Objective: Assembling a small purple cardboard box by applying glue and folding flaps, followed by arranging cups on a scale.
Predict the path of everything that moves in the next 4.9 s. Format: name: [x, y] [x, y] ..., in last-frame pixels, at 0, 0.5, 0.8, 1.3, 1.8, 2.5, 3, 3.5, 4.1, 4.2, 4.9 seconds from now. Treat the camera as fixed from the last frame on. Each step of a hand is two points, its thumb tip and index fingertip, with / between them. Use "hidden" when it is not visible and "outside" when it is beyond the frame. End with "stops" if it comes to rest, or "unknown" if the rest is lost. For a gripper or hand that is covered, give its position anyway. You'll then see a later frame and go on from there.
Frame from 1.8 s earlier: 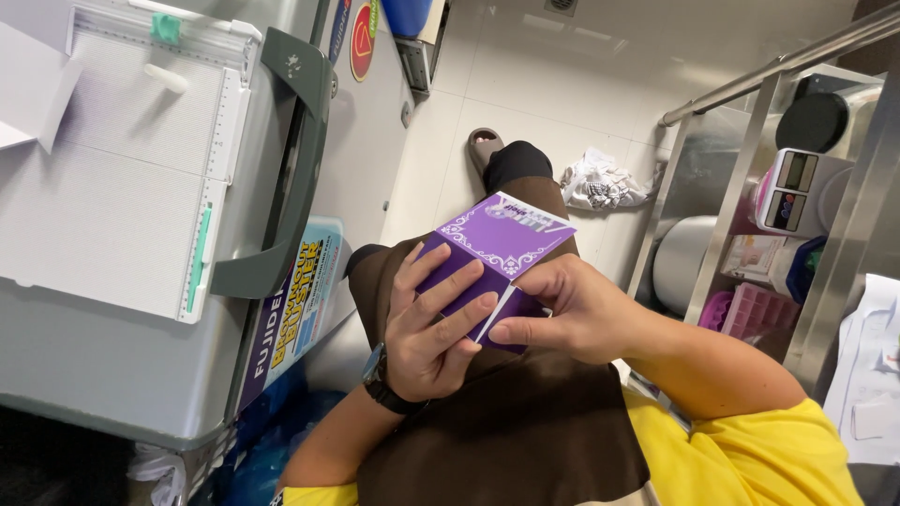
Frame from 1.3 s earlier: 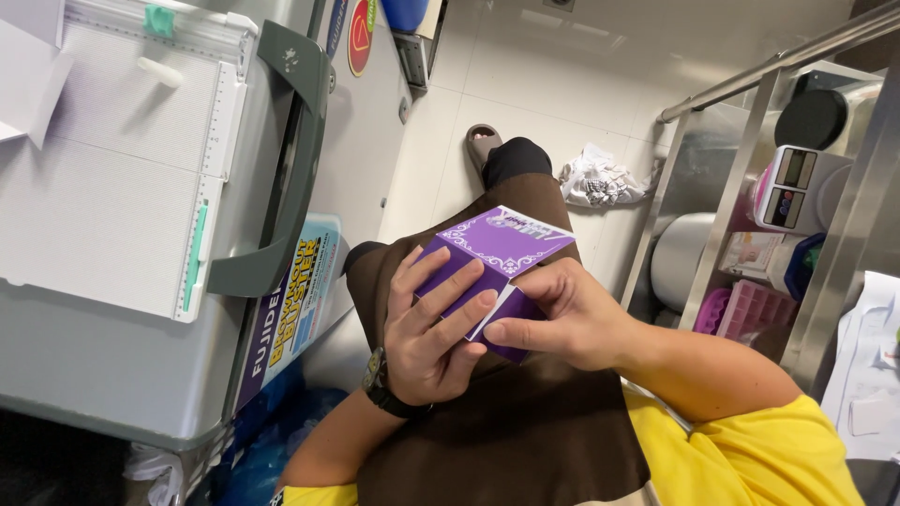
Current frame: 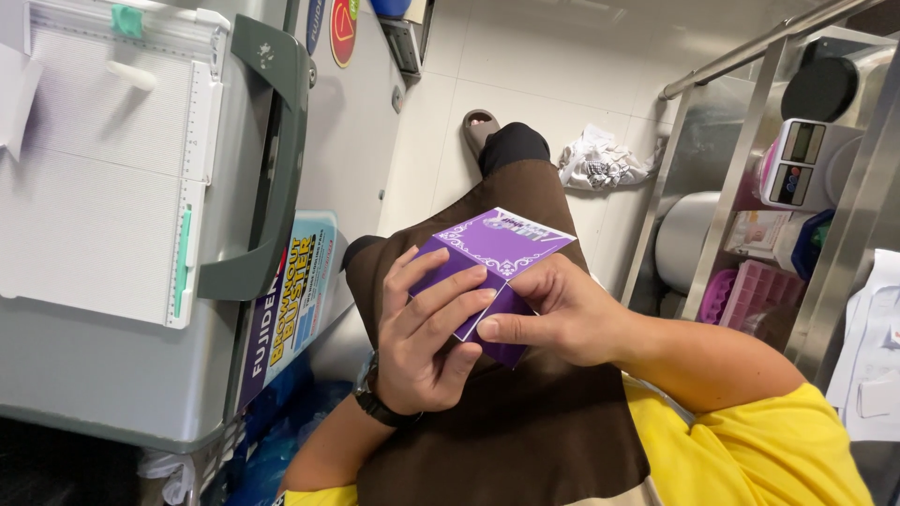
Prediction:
left hand: [479, 350]/[491, 292] [480, 351]/[492, 297] [478, 353]/[493, 300] [482, 357]/[492, 302] [481, 357]/[491, 306] stops
right hand: [478, 333]/[477, 331] [486, 336]/[492, 342] [487, 338]/[496, 342] [488, 341]/[491, 345] [491, 343]/[493, 349] [495, 341]/[475, 332] [497, 336]/[495, 344] [499, 335]/[494, 342] [496, 337]/[488, 344] [497, 339]/[482, 343] [495, 340]/[497, 352]

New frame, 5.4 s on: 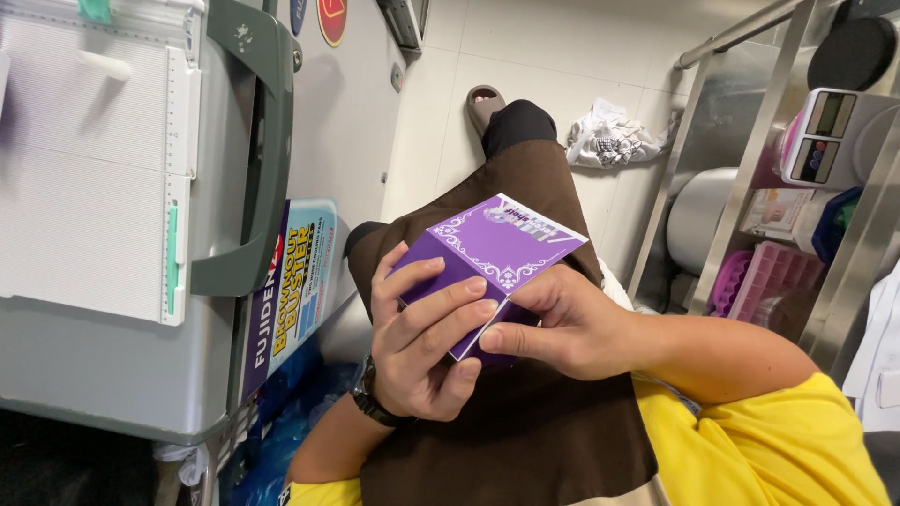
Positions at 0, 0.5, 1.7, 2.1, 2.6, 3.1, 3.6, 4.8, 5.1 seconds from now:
left hand: [469, 359]/[488, 311] [473, 353]/[491, 305] [470, 346]/[494, 305] [465, 344]/[489, 316] [460, 341]/[484, 312] [454, 341]/[461, 299] [445, 329]/[455, 294] [453, 320]/[469, 286] [453, 328]/[472, 297]
right hand: [488, 343]/[480, 344] [484, 344]/[477, 346] [482, 342]/[470, 339] [479, 350]/[459, 335] [478, 345]/[455, 334] [476, 342]/[488, 356] [480, 333]/[452, 321] [497, 297]/[491, 283] [502, 309]/[488, 286]

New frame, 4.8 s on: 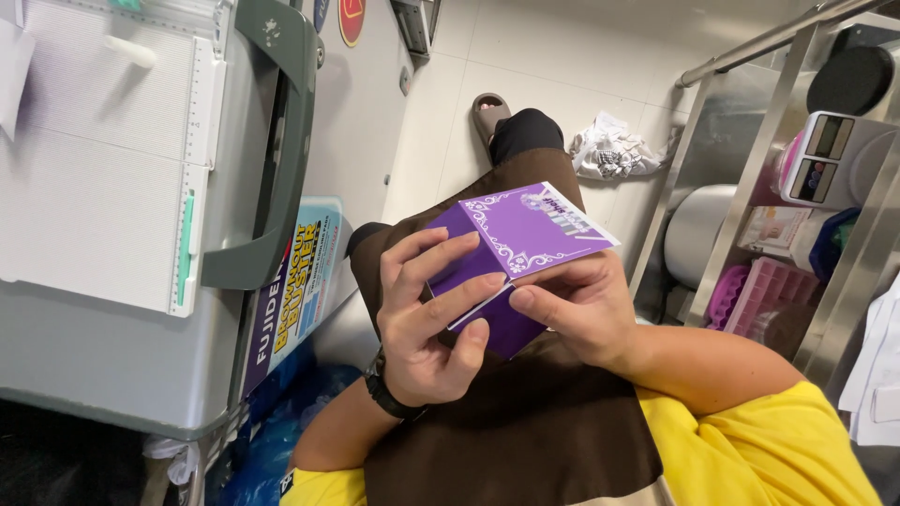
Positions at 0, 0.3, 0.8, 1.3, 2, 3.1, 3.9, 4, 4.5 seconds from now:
small purple cardboard box: [509, 261] [509, 264] [497, 266] [494, 257] [492, 256] [486, 262] [478, 258] [480, 260] [456, 260]
left hand: [479, 316]/[496, 283] [480, 323]/[500, 293] [492, 345]/[498, 318] [498, 337]/[499, 317] [497, 334]/[495, 313] [493, 335]/[489, 310] [493, 337]/[489, 310] [492, 332]/[490, 306] [512, 294]/[497, 255]
right hand: [519, 296]/[512, 282] [521, 308]/[507, 285] [524, 329]/[506, 316] [518, 321]/[510, 310] [513, 317]/[505, 308] [510, 317]/[495, 304] [507, 314]/[494, 306] [508, 312]/[495, 304] [519, 273]/[501, 274]

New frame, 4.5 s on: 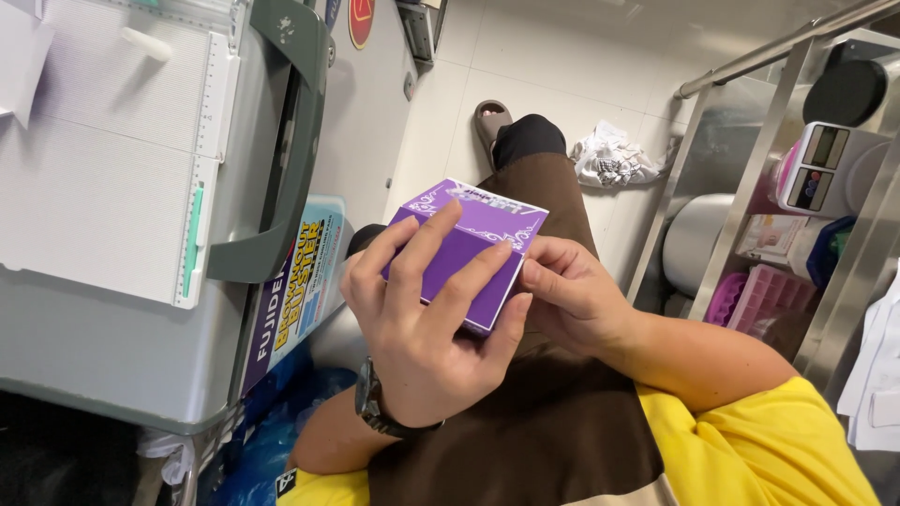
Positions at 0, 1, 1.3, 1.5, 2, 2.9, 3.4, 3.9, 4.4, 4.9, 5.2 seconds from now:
small purple cardboard box: [464, 253] [479, 232] [431, 216] [457, 181] [485, 185] outside outside hidden hidden hidden hidden
white glue bottle cap: [146, 44] [146, 44] [146, 44] [146, 44] [146, 44] [146, 44] [146, 44] [146, 44] [146, 44] outside outside
left hand: [520, 285]/[505, 246] [521, 277]/[516, 249] [381, 194]/[382, 149] [365, 164]/[410, 132] [400, 142]/[461, 124] [662, 119]/[662, 123] [636, 145]/[625, 130] [332, 136]/[319, 79] [110, 107]/[31, 67] outside outside
right hand: [524, 269]/[507, 270] [525, 267]/[502, 263] [572, 239]/[525, 205] [537, 260]/[540, 188] [532, 262]/[532, 224] outside outside outside outside outside outside

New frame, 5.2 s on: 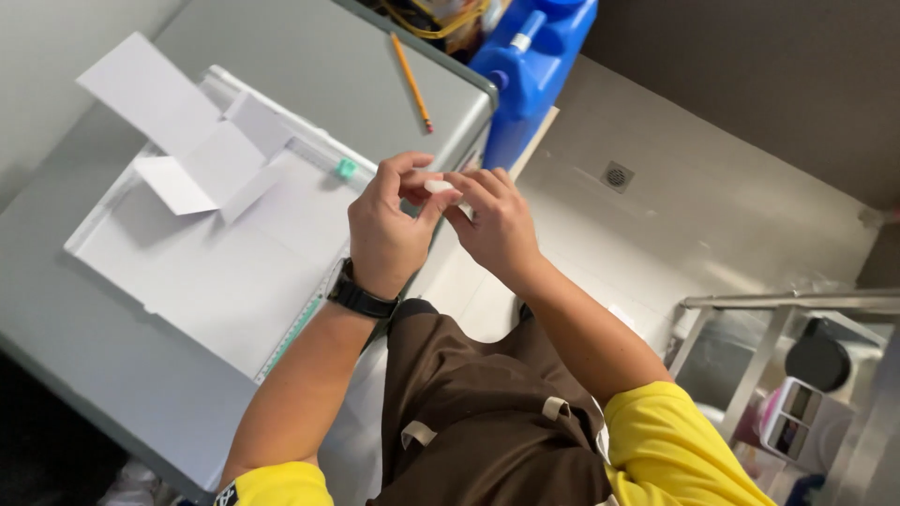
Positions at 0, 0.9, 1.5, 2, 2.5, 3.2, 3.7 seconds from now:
small glue bottle: [461, 202] outside hidden hidden hidden hidden hidden
white glue bottle cap: [439, 187] outside hidden hidden hidden hidden hidden
white paper trimmer and scoring board: [222, 222] [222, 222] [222, 222] [222, 222] [239, 229] [240, 201] [499, 156]
unfolded white box cutout: [217, 157] [217, 157] [217, 157] [217, 157] [217, 157] [245, 111] [582, 102]
left hand: [460, 191]/[425, 161] outside [666, 346]/[703, 303] [193, 219]/[150, 199] [147, 315]/[156, 310] [138, 274]/[154, 294] [391, 146]/[384, 167]
right hand: [446, 200]/[443, 176] outside outside [868, 428]/[875, 420] [356, 171]/[380, 139] [371, 183]/[407, 189] [630, 260]/[652, 274]

